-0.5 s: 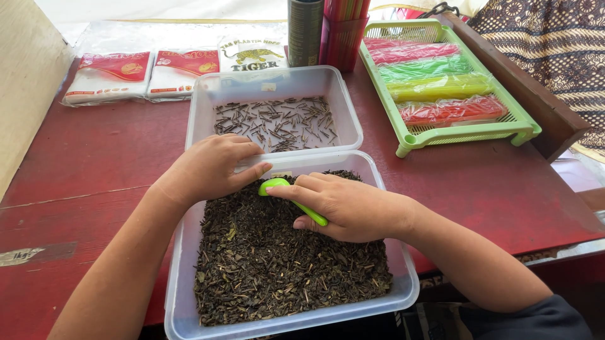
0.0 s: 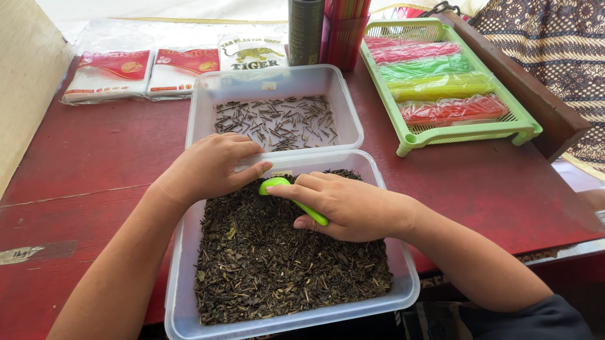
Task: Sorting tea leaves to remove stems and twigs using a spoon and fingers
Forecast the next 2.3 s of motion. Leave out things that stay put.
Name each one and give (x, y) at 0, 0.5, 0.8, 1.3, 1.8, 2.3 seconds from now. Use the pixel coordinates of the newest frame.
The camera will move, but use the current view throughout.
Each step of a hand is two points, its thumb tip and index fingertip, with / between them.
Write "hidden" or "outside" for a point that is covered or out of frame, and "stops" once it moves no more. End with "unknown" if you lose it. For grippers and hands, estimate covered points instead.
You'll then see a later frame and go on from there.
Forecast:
right hand: (294, 225)/(268, 192) (293, 225)/(268, 192) (292, 229)/(267, 193) (308, 211)/(265, 195) (301, 218)/(265, 203) (296, 215)/(272, 204)

